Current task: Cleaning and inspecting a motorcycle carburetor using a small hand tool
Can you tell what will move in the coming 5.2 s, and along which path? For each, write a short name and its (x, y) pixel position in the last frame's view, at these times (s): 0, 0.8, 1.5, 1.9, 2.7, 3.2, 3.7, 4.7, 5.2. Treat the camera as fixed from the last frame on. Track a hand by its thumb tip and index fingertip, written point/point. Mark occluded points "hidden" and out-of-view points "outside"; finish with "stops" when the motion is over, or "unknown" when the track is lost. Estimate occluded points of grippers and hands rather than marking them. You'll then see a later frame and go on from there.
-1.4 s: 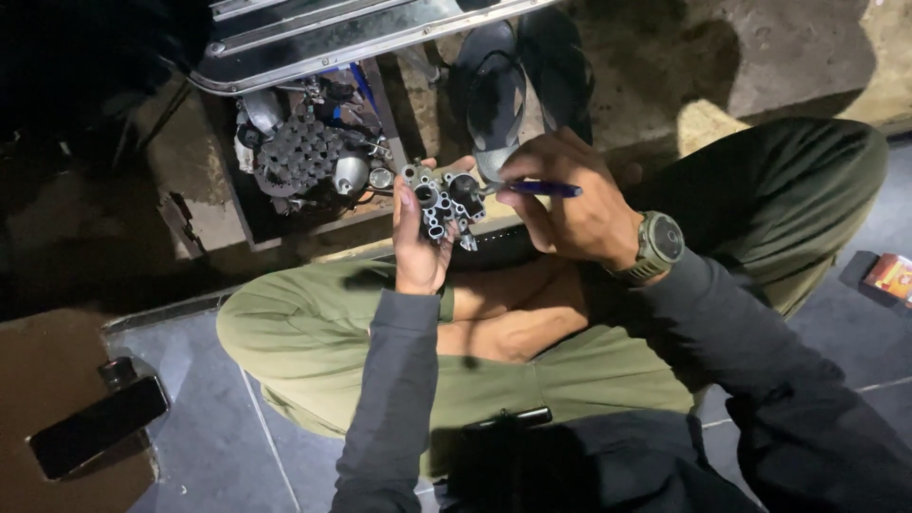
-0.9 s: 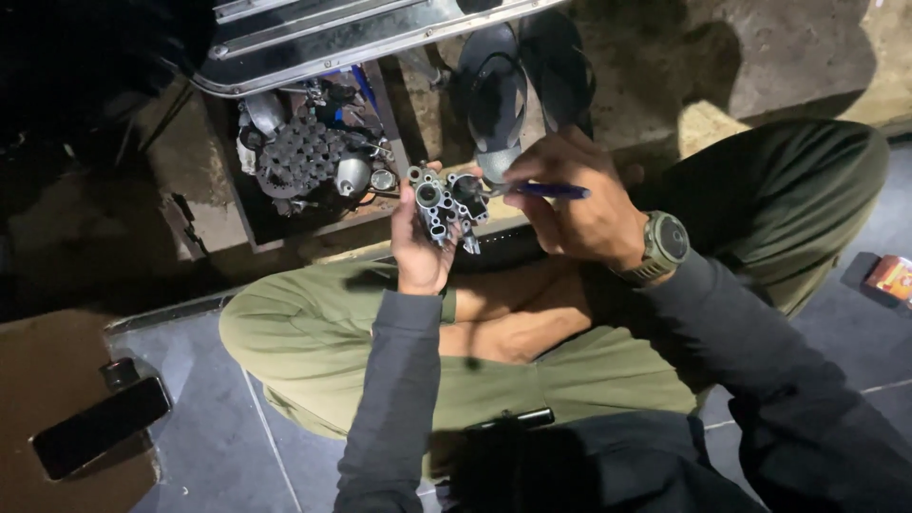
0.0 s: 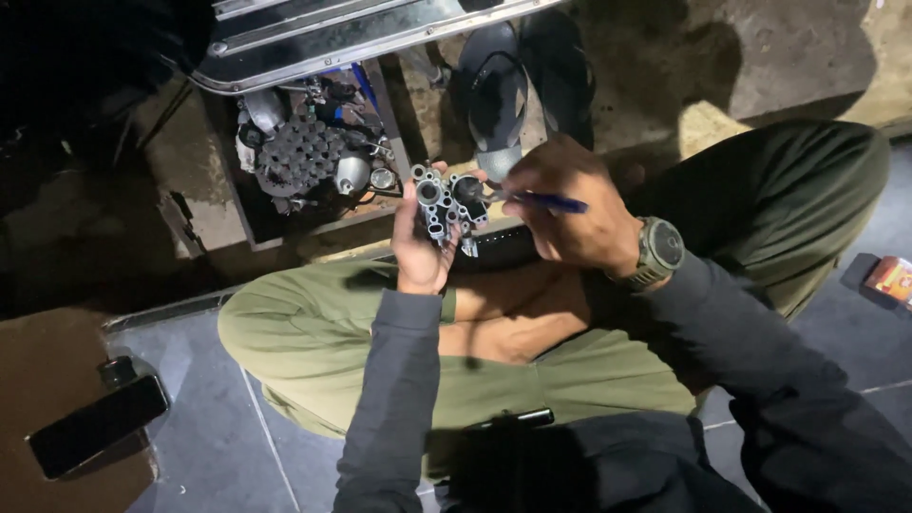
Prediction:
small blue-handled brush tool: (530, 200) (529, 193) (529, 194) (526, 195) (530, 196) (536, 196) (542, 194) (545, 189) (534, 200)
right hand: (511, 200)/(505, 182) (511, 198)/(514, 188) (511, 201)/(510, 174) (505, 202)/(504, 178) (514, 211)/(513, 188) (517, 208)/(518, 191) (524, 203)/(516, 200) (524, 197)/(527, 192) (517, 204)/(504, 190)

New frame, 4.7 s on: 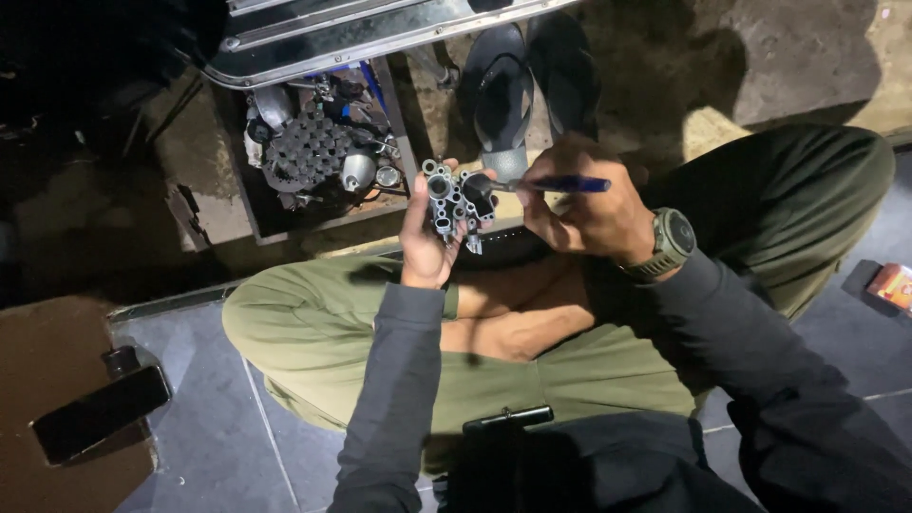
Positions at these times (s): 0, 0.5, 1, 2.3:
small blue-handled brush tool: (549, 184) (537, 195) (542, 197) (531, 218)
right hand: (527, 192)/(531, 187) (520, 199)/(508, 185) (521, 204)/(510, 198) (516, 216)/(501, 204)

